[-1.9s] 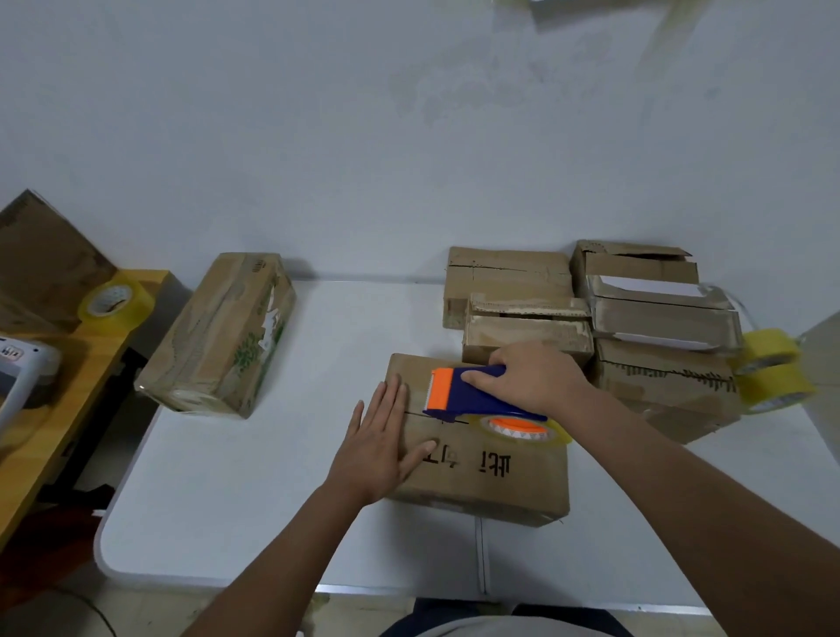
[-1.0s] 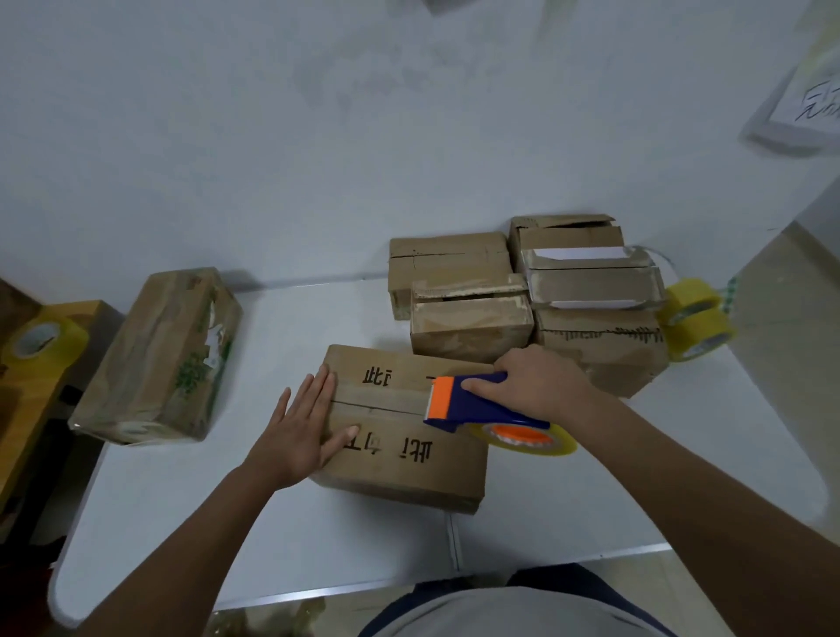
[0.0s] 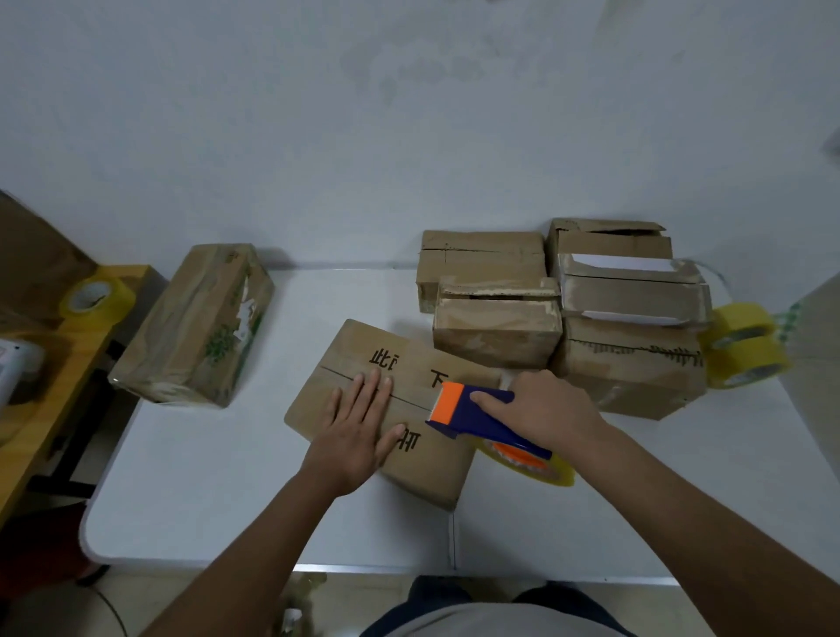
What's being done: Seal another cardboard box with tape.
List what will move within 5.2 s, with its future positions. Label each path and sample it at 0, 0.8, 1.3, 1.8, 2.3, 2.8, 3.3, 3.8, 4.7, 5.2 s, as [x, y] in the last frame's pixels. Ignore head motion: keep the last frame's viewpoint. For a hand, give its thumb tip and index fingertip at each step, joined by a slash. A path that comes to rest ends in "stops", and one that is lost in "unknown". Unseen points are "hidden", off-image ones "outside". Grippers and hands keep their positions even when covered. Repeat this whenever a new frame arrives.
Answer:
cardboard box with black Chinese characters: [391, 407] [392, 403] [359, 373] [360, 372] [362, 371] [362, 370] [361, 365] [359, 366] [360, 372] [351, 375]
blue and orange tape dispenser: [496, 427] [524, 448] [457, 440] [496, 462] [500, 465] [514, 469] [475, 453] [517, 442] [504, 431] [503, 424]
left hand: [399, 426]/[384, 376] [428, 431]/[417, 388] [390, 396]/[382, 363] [391, 400]/[380, 366] [418, 400]/[402, 362] [433, 402]/[403, 369] [431, 405]/[400, 375] [426, 423]/[400, 376] [391, 463]/[369, 388] [350, 467]/[352, 388]
right hand: [469, 387]/[512, 409] [506, 413]/[542, 446] [448, 422]/[464, 438] [486, 443]/[504, 457] [491, 445]/[511, 460] [509, 449]/[513, 432] [468, 417]/[467, 417] [513, 415]/[528, 407] [414, 453]/[400, 463] [486, 452]/[505, 445]

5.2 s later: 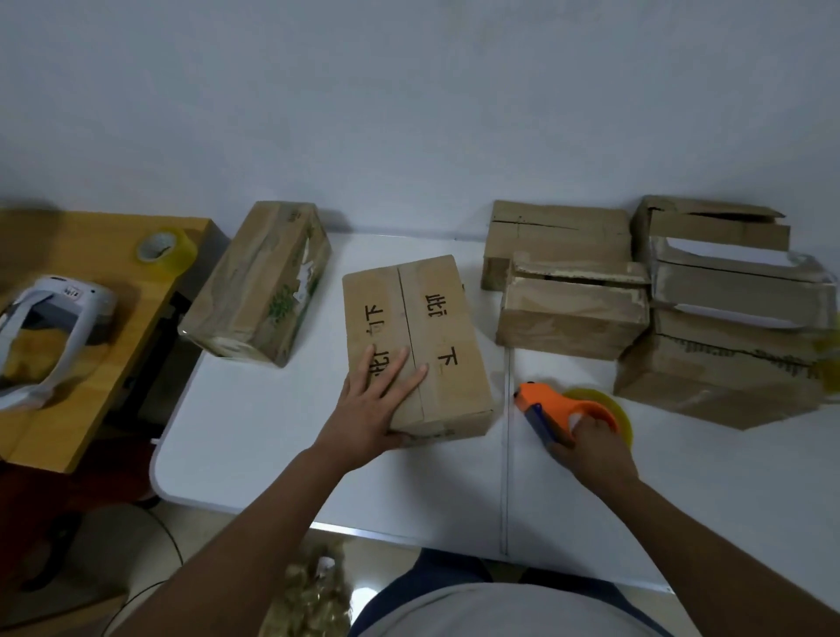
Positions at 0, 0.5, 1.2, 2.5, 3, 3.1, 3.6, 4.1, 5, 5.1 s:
blue and orange tape dispenser: [572, 416] [556, 402] [552, 408] [563, 445] [580, 451] [588, 450] [591, 447] [587, 442] [572, 441] [572, 442]
left hand: [409, 442]/[418, 364] [408, 442]/[430, 371] [463, 351]/[479, 361] [373, 401]/[378, 408] [338, 402]/[344, 405] [318, 405]/[324, 407] [334, 420]/[337, 423] [350, 406]/[340, 417] [354, 410]/[349, 420] [330, 411]/[345, 417]
right hand: [547, 442]/[569, 438] [577, 398]/[572, 404] [550, 358]/[549, 378] [524, 398]/[555, 414] [539, 407]/[571, 420] [547, 406]/[579, 421] [551, 401]/[584, 422] [552, 405]/[579, 419] [532, 404]/[577, 423] [532, 404]/[577, 422]

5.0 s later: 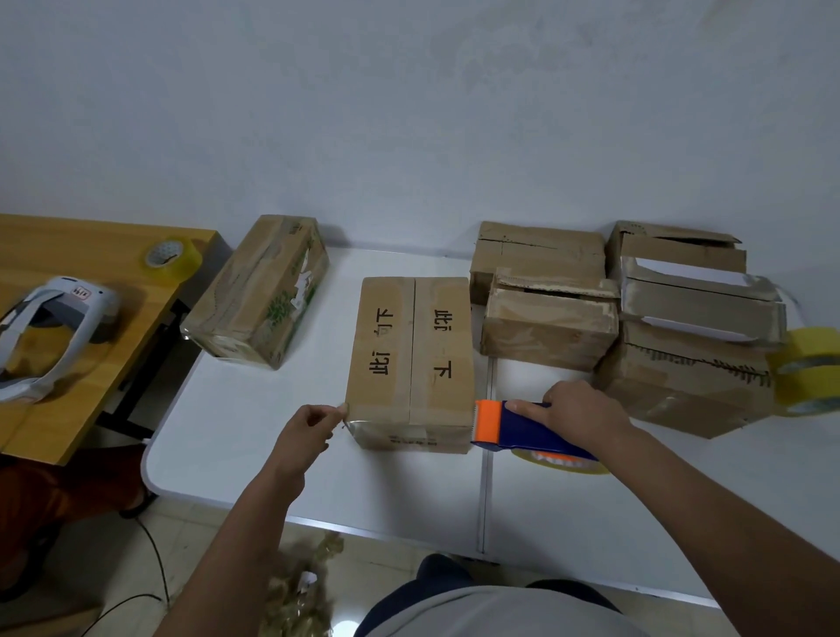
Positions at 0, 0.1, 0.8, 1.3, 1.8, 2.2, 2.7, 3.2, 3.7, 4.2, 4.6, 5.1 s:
cardboard box with black Chinese characters: [411, 361] [411, 361] [411, 361] [411, 361] [411, 361] [410, 358] [409, 356] [411, 353] [411, 353] [410, 352] [392, 368] [392, 369]
blue and orange tape dispenser: [541, 432] [541, 434] [535, 432] [530, 433] [529, 436] [529, 439] [555, 442] [578, 443] [553, 439] [579, 432] [552, 430] [553, 436]
left hand: [342, 404]/[337, 415] [319, 405]/[333, 411] [306, 414]/[320, 403] [323, 439]/[360, 394] [392, 417]/[415, 392] [472, 389]/[472, 359] [466, 390]/[474, 360] [495, 417]/[476, 424] [489, 414]/[474, 418] [484, 414]/[470, 419] [480, 413]/[473, 419] [479, 407]/[473, 408]
right hand: [506, 401]/[549, 421] [507, 401]/[549, 421] [502, 402]/[543, 418] [498, 403]/[540, 420] [500, 405]/[543, 430] [502, 406]/[545, 433] [532, 415]/[569, 441] [553, 412]/[576, 431] [536, 414]/[559, 425] [564, 411]/[591, 419] [539, 431]/[549, 413] [489, 419]/[482, 419]

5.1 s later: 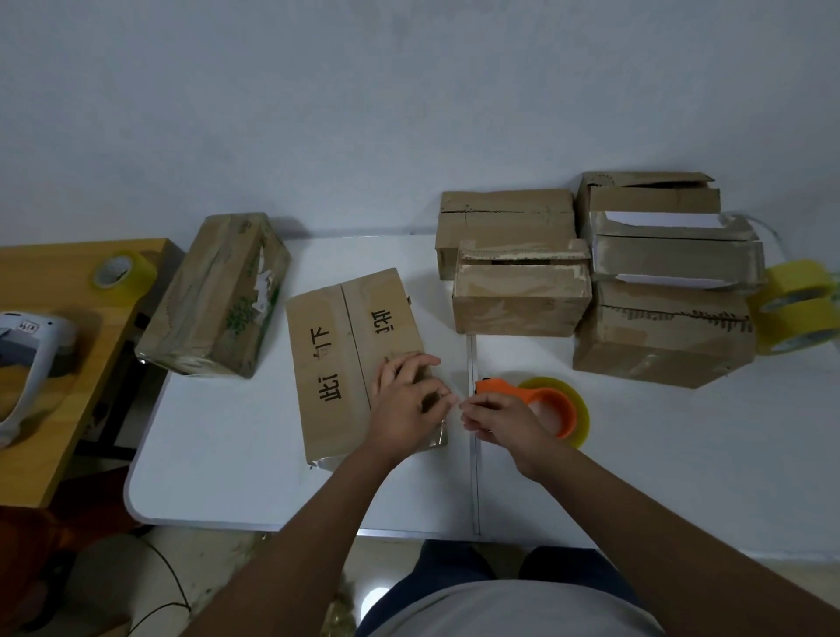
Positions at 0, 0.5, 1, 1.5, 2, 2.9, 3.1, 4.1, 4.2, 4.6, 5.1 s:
cardboard box with black Chinese characters: [361, 366] [360, 365] [362, 365] [362, 362] [361, 360] [388, 356] stops
left hand: [454, 395]/[448, 396] [413, 431]/[410, 379] [444, 429]/[417, 386] [426, 435]/[419, 380] [424, 432]/[420, 380] [450, 433]/[445, 381] [445, 433]/[446, 379] [301, 449]/[311, 451] [304, 452]/[311, 454] [309, 442]/[317, 447] [327, 427]/[334, 428]
right hand: [465, 405]/[459, 407] [474, 402]/[470, 404] [477, 394]/[471, 400] [455, 386]/[451, 394] [445, 387]/[436, 384] [456, 425]/[449, 395] [461, 418]/[470, 395] [346, 442]/[350, 386] [346, 444]/[348, 385] [350, 442]/[348, 385] [353, 442]/[348, 385]

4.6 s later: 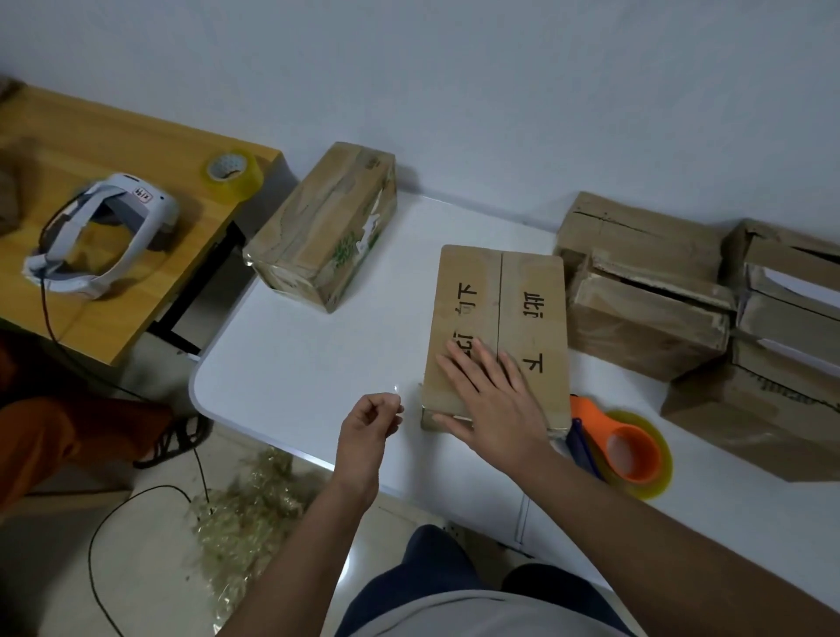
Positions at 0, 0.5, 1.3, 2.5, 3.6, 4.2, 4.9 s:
cardboard box with black Chinese characters: [497, 339] [498, 339] [499, 340] [443, 341] [456, 319] [474, 326] [502, 338]
blue and orange tape dispenser: [617, 447] [617, 447] [617, 447] [617, 447] [617, 447] [613, 442] [640, 411]
left hand: [396, 397]/[400, 404] [415, 388]/[419, 392] [427, 416]/[429, 373] [497, 399]/[488, 332] [443, 412]/[450, 355] [479, 401]/[481, 347] [499, 412]/[505, 359]
right hand: [437, 411]/[447, 355] [439, 413]/[448, 355] [435, 416]/[448, 356] [561, 373]/[564, 360] [534, 356]/[542, 335] [595, 461]/[621, 454] [667, 409]/[648, 411]

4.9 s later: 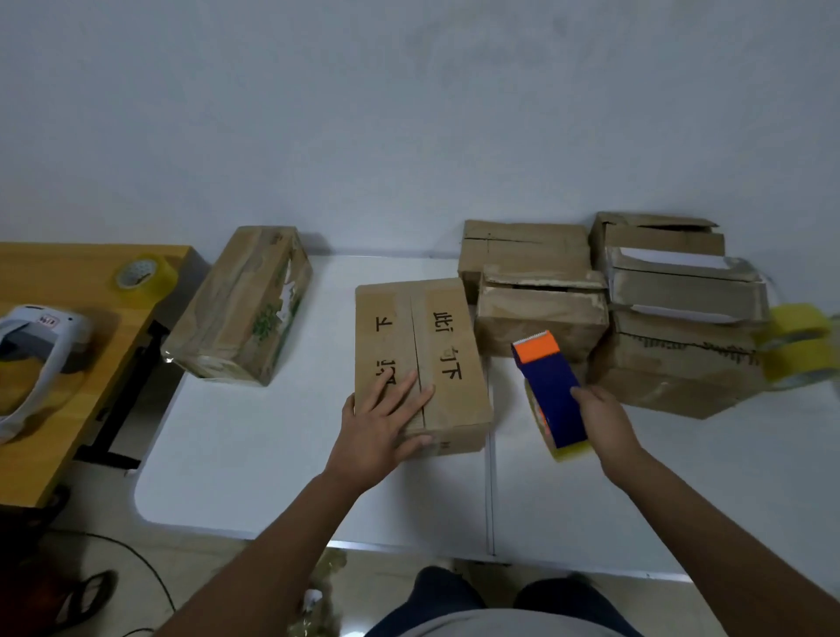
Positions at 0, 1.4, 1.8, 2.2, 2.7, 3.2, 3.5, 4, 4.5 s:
blue and orange tape dispenser: [553, 395] [527, 391] [527, 398] [555, 414] [548, 410] [574, 406] [573, 401] [564, 401] [563, 406]
left hand: [429, 433]/[426, 383] [453, 370]/[466, 373] [440, 374]/[446, 381] [386, 397]/[389, 407] [373, 401]/[372, 409] [339, 429]/[339, 440] [342, 430]/[338, 443] [340, 430]/[337, 439] [365, 421]/[344, 438]
right hand: [571, 387]/[559, 393] [522, 354]/[525, 370] [512, 364]/[528, 380] [525, 382]/[552, 397] [523, 384]/[545, 394] [539, 382]/[574, 392] [537, 378]/[574, 390] [528, 379]/[565, 386] [524, 378]/[558, 390]

